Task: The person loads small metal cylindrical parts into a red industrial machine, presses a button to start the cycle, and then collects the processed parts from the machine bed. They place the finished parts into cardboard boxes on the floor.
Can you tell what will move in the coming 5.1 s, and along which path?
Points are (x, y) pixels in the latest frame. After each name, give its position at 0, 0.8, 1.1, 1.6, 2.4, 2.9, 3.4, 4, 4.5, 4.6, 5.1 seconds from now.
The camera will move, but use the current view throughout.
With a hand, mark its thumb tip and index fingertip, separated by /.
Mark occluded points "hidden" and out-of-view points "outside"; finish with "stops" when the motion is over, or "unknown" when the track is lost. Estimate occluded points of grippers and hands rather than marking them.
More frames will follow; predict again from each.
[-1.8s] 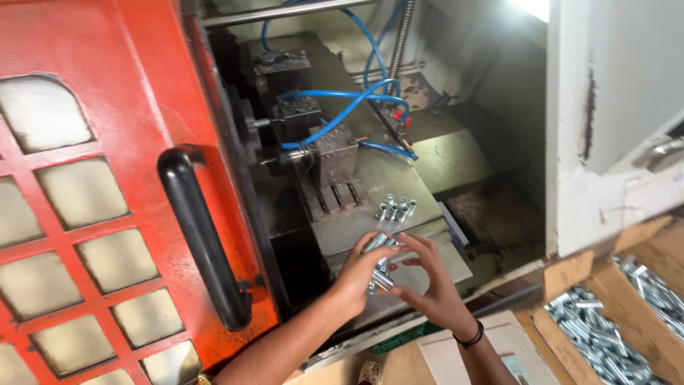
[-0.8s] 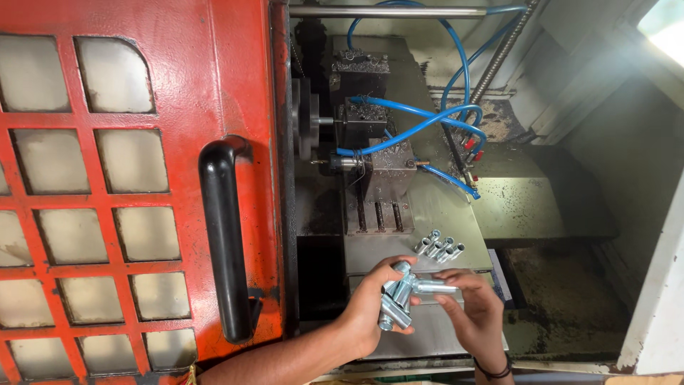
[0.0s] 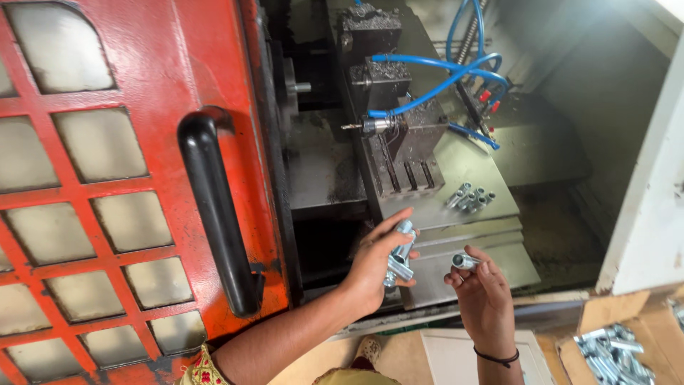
handful of silver metal sleeves: (399, 255) (385, 232) (383, 231) (384, 236) (387, 241) (391, 242) (384, 236) (377, 254) (372, 257) (379, 255) (399, 263)
silver metal sleeve: (300, 88) (300, 88) (301, 85) (313, 103) hidden hidden hidden hidden hidden outside hidden
silver metal sleeve: (463, 261) (318, 127) (313, 81) (312, 87) (296, 91) (296, 89) (297, 85) (307, 88) stops
left hand: (407, 238)/(410, 212) (389, 216)/(393, 192) (384, 216)/(387, 193) (387, 222)/(390, 199) (391, 230)/(394, 206) (395, 236)/(397, 214) (384, 219)/(389, 198) (383, 236)/(389, 212) (381, 242)/(385, 219) (388, 239)/(394, 217) (405, 251)/(413, 229)
right hand: (484, 266)/(470, 250) (327, 127)/(324, 122) (319, 81)/(316, 77) (322, 89)/(321, 84) (308, 83)/(303, 79) (306, 87)/(305, 76) (301, 85)/(310, 64) outside outside outside (506, 269)/(499, 258)

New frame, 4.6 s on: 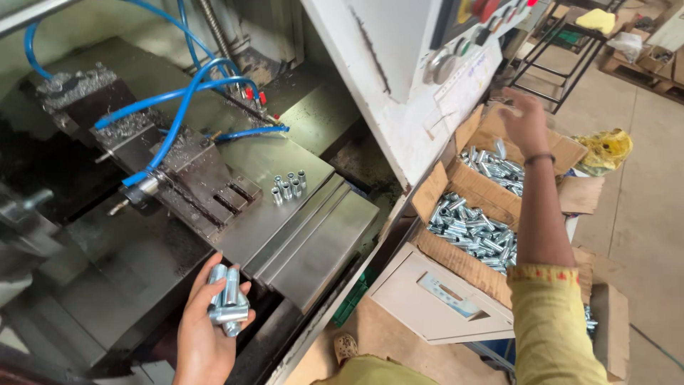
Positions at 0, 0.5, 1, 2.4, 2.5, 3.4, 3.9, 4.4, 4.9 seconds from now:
handful of silver metal sleeves: (227, 298) (247, 291) (249, 285) (240, 285) (239, 284) (242, 283) (238, 279) (216, 271) (232, 272)
silver metal sleeve: (37, 199) (37, 199) (37, 199) (37, 199) (37, 199) (37, 199) (37, 199) (20, 188) (51, 205)
silver metal sleeve: hidden hidden hidden (226, 271) (229, 271) (260, 214) (164, 271) (51, 167) (56, 187)
left hand: (220, 279)/(221, 252) (242, 278)/(243, 250) (244, 268)/(248, 243) (220, 267)/(230, 240) (219, 268)/(228, 240) (224, 264)/(232, 241) (219, 261)/(227, 237) (191, 258)/(199, 230) (215, 253)/(220, 231)
right hand: (501, 109)/(505, 88) (332, 226)/(322, 221) (276, 249)/(263, 242) (260, 255)/(239, 240) (260, 259)/(240, 247) (290, 208)/(280, 199) (178, 268)/(171, 262) (59, 163)/(54, 162) (69, 179)/(62, 175)

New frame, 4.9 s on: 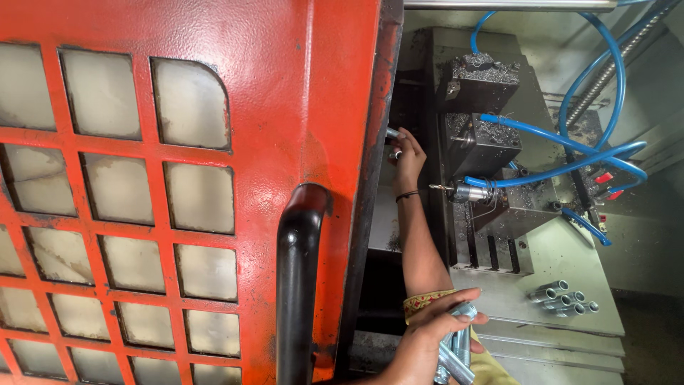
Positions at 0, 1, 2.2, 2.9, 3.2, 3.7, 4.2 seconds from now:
handful of silver metal sleeves: (455, 344) (456, 345) (460, 351) (468, 352) (459, 352) (420, 333) (364, 298)
left hand: (463, 319)/(475, 296) (461, 321)/(476, 297) (465, 328)/(481, 305) (472, 345)/(490, 318) (467, 332)/(482, 307) (420, 312)/(435, 284) (368, 282)/(382, 262)
right hand: (402, 133)/(399, 125) (401, 124)/(394, 121) (395, 122)/(389, 119) (395, 125)/(391, 119) (393, 126)/(393, 117) (472, 273)/(467, 257) outside

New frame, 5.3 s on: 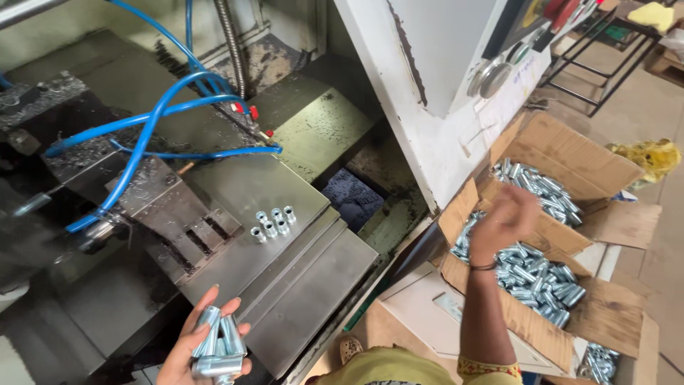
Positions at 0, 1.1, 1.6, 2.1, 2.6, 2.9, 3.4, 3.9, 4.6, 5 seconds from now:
handful of silver metal sleeves: (218, 344) (221, 354) (237, 346) (235, 343) (221, 354) (220, 355) (227, 355) (223, 348) (259, 317) (237, 301)
silver metal sleeve: hidden hidden hidden hidden hidden hidden hidden hidden (250, 296) (205, 199)
left hand: (202, 325)/(212, 293) (207, 341)/(218, 306) (226, 324)/(237, 293) (222, 321)/(234, 293) (208, 342)/(218, 309) (206, 347)/(217, 312) (216, 344)/(225, 309) (214, 334)/(221, 304) (223, 286)/(259, 267) (205, 283)/(211, 254)
right hand: (508, 197)/(506, 190) (474, 194)/(468, 191) (475, 189)/(469, 188) (477, 190)/(476, 191) (475, 196)/(466, 197) (472, 194)/(465, 195) (473, 193)/(467, 195) (478, 198)/(475, 196) (261, 307)/(226, 281) (213, 212)/(207, 204)

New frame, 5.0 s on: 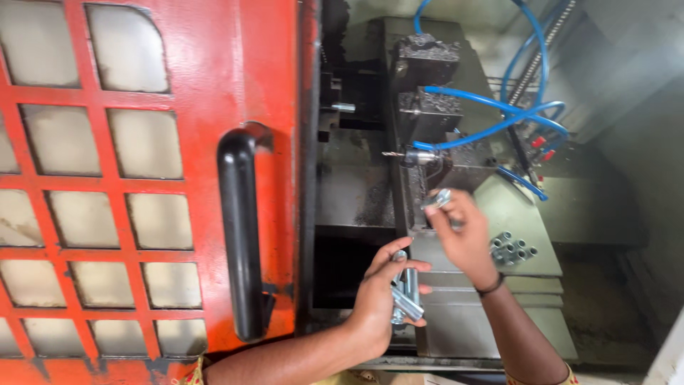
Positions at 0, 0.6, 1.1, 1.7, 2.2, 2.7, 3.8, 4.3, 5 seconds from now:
handful of silver metal sleeves: (404, 291) (406, 274) (413, 280) (411, 279) (415, 282) (395, 269) (352, 272) (360, 295) (377, 343)
silver metal sleeve: (437, 200) (361, 114) hidden hidden hidden (343, 110) stops
left hand: (400, 259)/(411, 241) (402, 248)/(401, 240) (415, 256)/(409, 244) (413, 256)/(408, 243) (416, 264)/(412, 250) (394, 248)/(395, 235) (360, 263)/(369, 256) unknown
right hand: (432, 212)/(434, 204) (365, 114)/(360, 118) (363, 106)/(359, 98) (354, 99)/(346, 97) (346, 95)/(345, 86) (347, 117)/(353, 105) outside outside (429, 358)/(433, 334)

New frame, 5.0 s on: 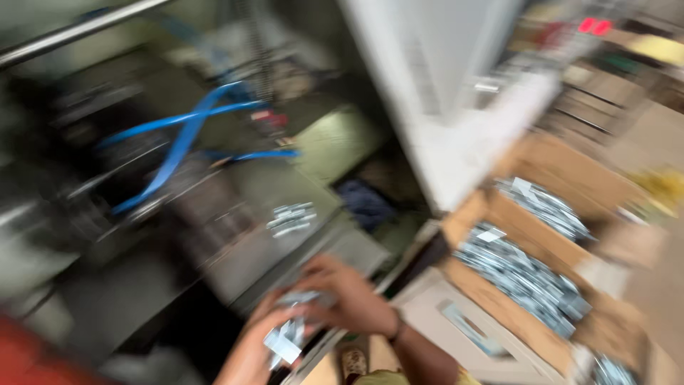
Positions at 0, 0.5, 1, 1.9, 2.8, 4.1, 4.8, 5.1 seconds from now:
handful of silver metal sleeves: (285, 337) (276, 299) (276, 294) (289, 305) (259, 282) (255, 283) (269, 286) (241, 291)
silver metal sleeve: (88, 177) (88, 177) (88, 177) (88, 177) (88, 177) (112, 191) hidden hidden
silver metal sleeve: (302, 297) (317, 256) (319, 248) (342, 261) (214, 263) (101, 180) stops
left hand: (285, 311)/(283, 295) (280, 285)/(281, 261) (276, 280)/(276, 264) (282, 278)/(300, 278) (233, 263)/(264, 255) (230, 267)/(260, 255) (251, 273)/(276, 259) (214, 275)/(246, 259)
right hand: (308, 315)/(298, 295) (323, 262)/(313, 243) (327, 249)/(310, 228) (361, 245)/(335, 253) (221, 255)/(220, 253) (109, 169)/(106, 169) (110, 177)/(101, 165) (113, 187)/(106, 160)

